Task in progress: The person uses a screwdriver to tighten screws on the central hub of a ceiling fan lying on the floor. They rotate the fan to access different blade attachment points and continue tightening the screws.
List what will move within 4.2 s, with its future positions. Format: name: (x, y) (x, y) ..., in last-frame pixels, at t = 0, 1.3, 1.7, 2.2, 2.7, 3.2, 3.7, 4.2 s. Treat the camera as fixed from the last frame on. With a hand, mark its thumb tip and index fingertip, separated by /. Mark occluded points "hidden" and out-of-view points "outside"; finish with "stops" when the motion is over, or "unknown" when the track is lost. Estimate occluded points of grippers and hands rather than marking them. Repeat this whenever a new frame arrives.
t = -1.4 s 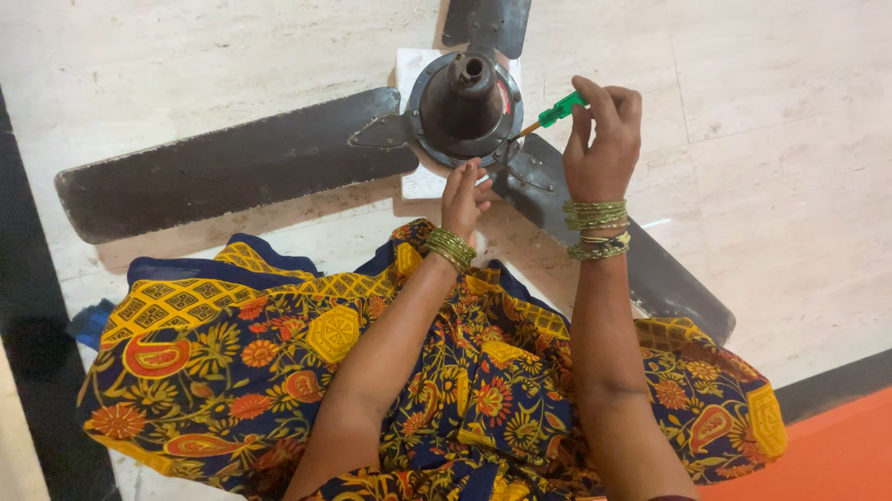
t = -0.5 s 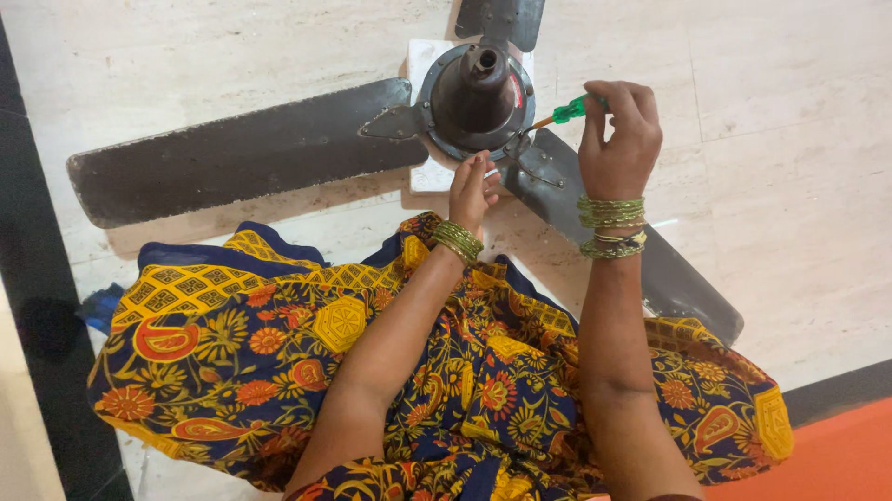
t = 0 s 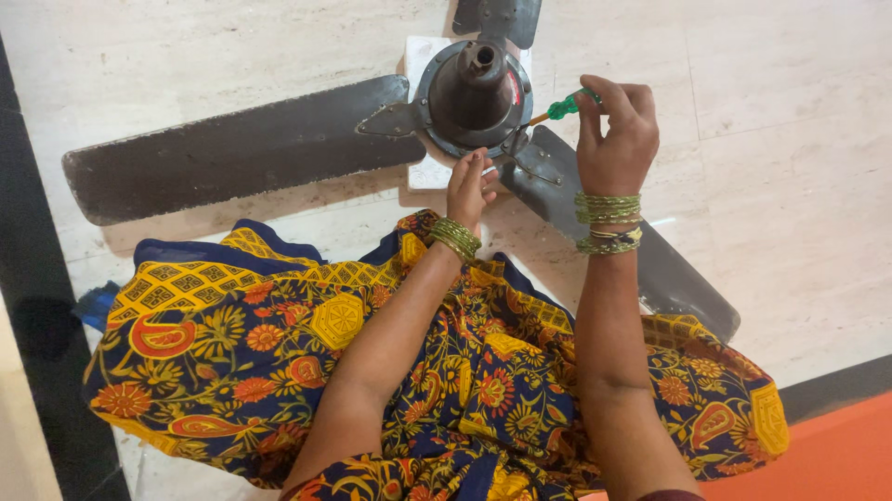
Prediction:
green-handled screwdriver: (556, 111) (560, 116) (641, 121) (663, 128) (657, 130) (651, 127) (647, 125) (641, 144)
left hand: (476, 156)/(485, 152) (480, 152)/(484, 149) (516, 136)/(519, 128) (519, 126)/(520, 122) (523, 130)/(524, 123) (525, 122)/(524, 120) stops
right hand: (581, 96)/(587, 79) (585, 98)/(587, 70) (683, 101)/(703, 74) (704, 113)/(715, 81) (698, 111)/(707, 78) (692, 109)/(699, 79) (689, 106)/(695, 78) (698, 102)/(706, 73)

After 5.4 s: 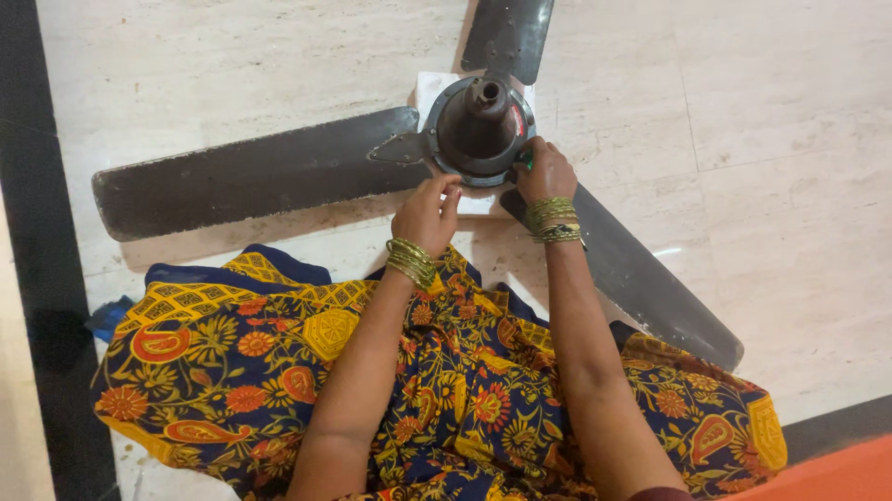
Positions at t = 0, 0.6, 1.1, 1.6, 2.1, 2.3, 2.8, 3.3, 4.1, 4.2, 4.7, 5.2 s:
green-handled screwdriver: (528, 163) (531, 163) (532, 166) (468, 234) (431, 211) (516, 155) (558, 148) (542, 145) (544, 144) (543, 145) (556, 152) (550, 148)
left hand: (457, 193)/(456, 180) (435, 173)/(434, 161) (436, 175)/(432, 163) (373, 154)/(371, 144) (380, 157)/(379, 147) (396, 158)/(395, 148) (414, 167)/(411, 157) stops
right hand: (522, 163)/(529, 151) (529, 159)/(533, 152) (528, 161)/(532, 155) (423, 223)/(423, 224) (415, 215)/(419, 190) (494, 161)/(501, 139) (572, 119)/(583, 100) (547, 120)/(578, 114) (539, 136)/(573, 110) (548, 142)/(570, 105) (565, 147)/(590, 118) (557, 142)/(588, 117)

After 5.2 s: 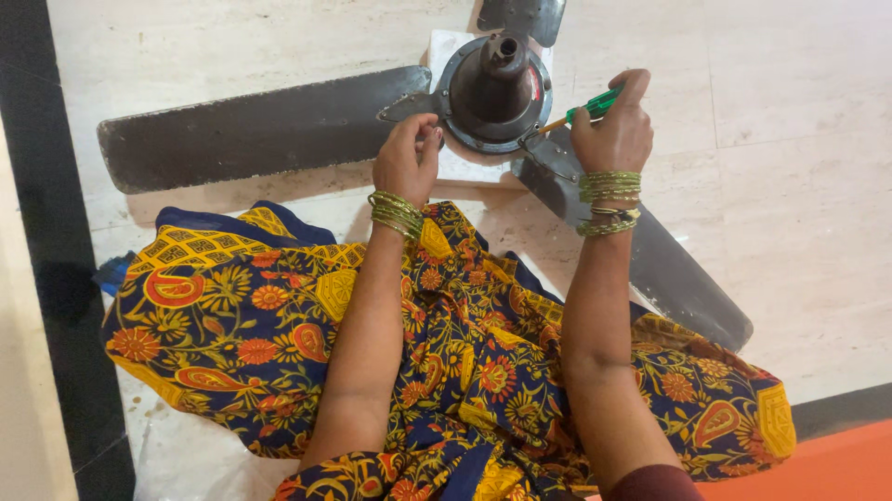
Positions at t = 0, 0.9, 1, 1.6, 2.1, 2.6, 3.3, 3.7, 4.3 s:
green-handled screwdriver: (576, 116) (572, 115) (571, 116) (548, 125) (559, 132) (556, 132) (588, 131) (588, 133) (595, 141)
left hand: (437, 131)/(431, 118) (439, 132)/(433, 119) (439, 132)/(433, 119) (463, 144)/(459, 130) (511, 158)/(509, 146) (506, 161)/(505, 142) (518, 166)/(516, 154) (535, 176)/(529, 155) (540, 171)/(529, 151)
right hand: (584, 109)/(619, 83) (576, 111)/(612, 84) (576, 110)/(612, 83) (562, 94)/(579, 100) (579, 122)/(590, 94) (537, 135)/(549, 126) (582, 122)/(594, 123) (580, 121)/(591, 125) (593, 124)/(593, 129)

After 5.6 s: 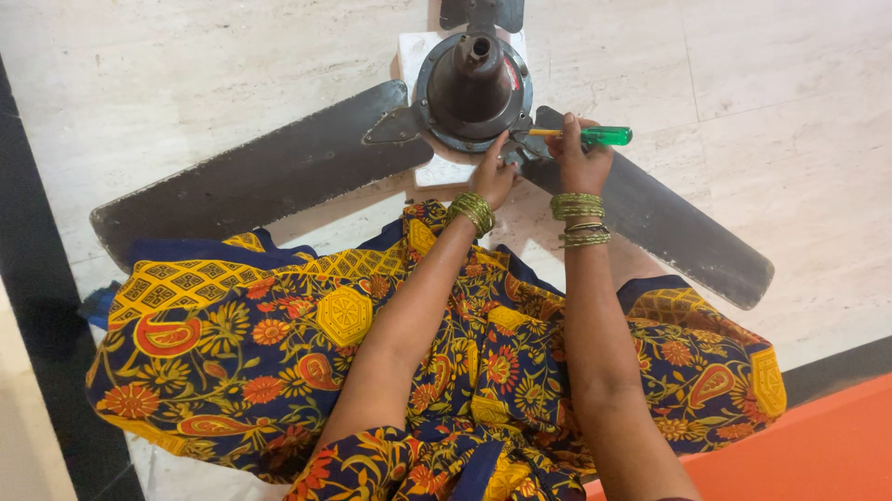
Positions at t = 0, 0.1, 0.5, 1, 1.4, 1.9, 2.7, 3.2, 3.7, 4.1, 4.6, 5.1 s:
green-handled screwdriver: (573, 134) (574, 135) (575, 135) (565, 131) (560, 130) (557, 121) (537, 95) (577, 111) (568, 117) (574, 116) (574, 113) (553, 103)
left hand: (514, 166)/(503, 132) (515, 166)/(504, 131) (515, 165)/(504, 129) (512, 166)/(502, 132) (511, 161)/(505, 134) (507, 163)/(503, 133) (548, 102)/(558, 70) (553, 109)/(551, 64) (505, 158)/(503, 125) (504, 159)/(505, 127) (503, 158)/(507, 128) (504, 132)/(515, 109)
right hand: (571, 117)/(570, 122) (572, 117)/(571, 122) (575, 116)/(571, 123) (557, 115)/(560, 119) (540, 120)/(543, 125) (534, 116)/(540, 120) (525, 137)/(533, 112) (552, 116)/(561, 103) (548, 120)/(556, 110) (558, 110)/(566, 111) (554, 110)/(565, 110) (533, 108)/(548, 102)

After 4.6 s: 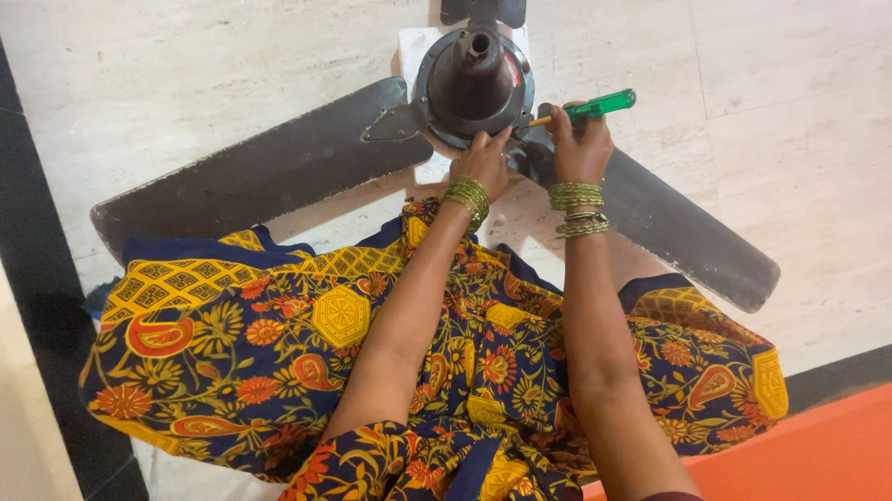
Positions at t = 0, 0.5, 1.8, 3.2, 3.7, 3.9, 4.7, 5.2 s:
green-handled screwdriver: (576, 113) (554, 102) (548, 92) (562, 99) (558, 103) (559, 100) (562, 97) (556, 90)
left hand: (504, 158)/(508, 128) (505, 132)/(516, 108) (571, 98)/(570, 69) (570, 110)/(584, 80) (575, 111)/(577, 84) (571, 110)/(577, 79) (567, 105)/(582, 73) (562, 98)/(572, 67)
right hand: (555, 109)/(567, 109) (533, 107)/(549, 101) (542, 101)/(555, 84) (552, 103)/(570, 65) (540, 108)/(591, 52) (553, 99)/(581, 54) (540, 102)/(595, 48) (545, 97)/(595, 47)

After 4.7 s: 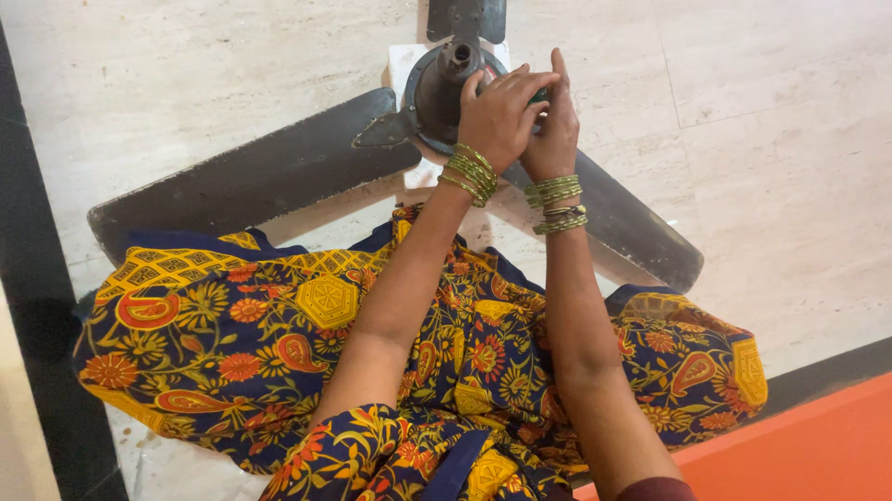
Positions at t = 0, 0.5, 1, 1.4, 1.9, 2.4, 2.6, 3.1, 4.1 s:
right hand: (518, 102)/(562, 51) (524, 100)/(563, 52) (515, 104)/(556, 51) (523, 107)/(558, 51) (522, 106)/(547, 57) (521, 101)/(548, 56) (526, 109)/(541, 55) (523, 101)/(540, 54) (531, 110)/(548, 50)

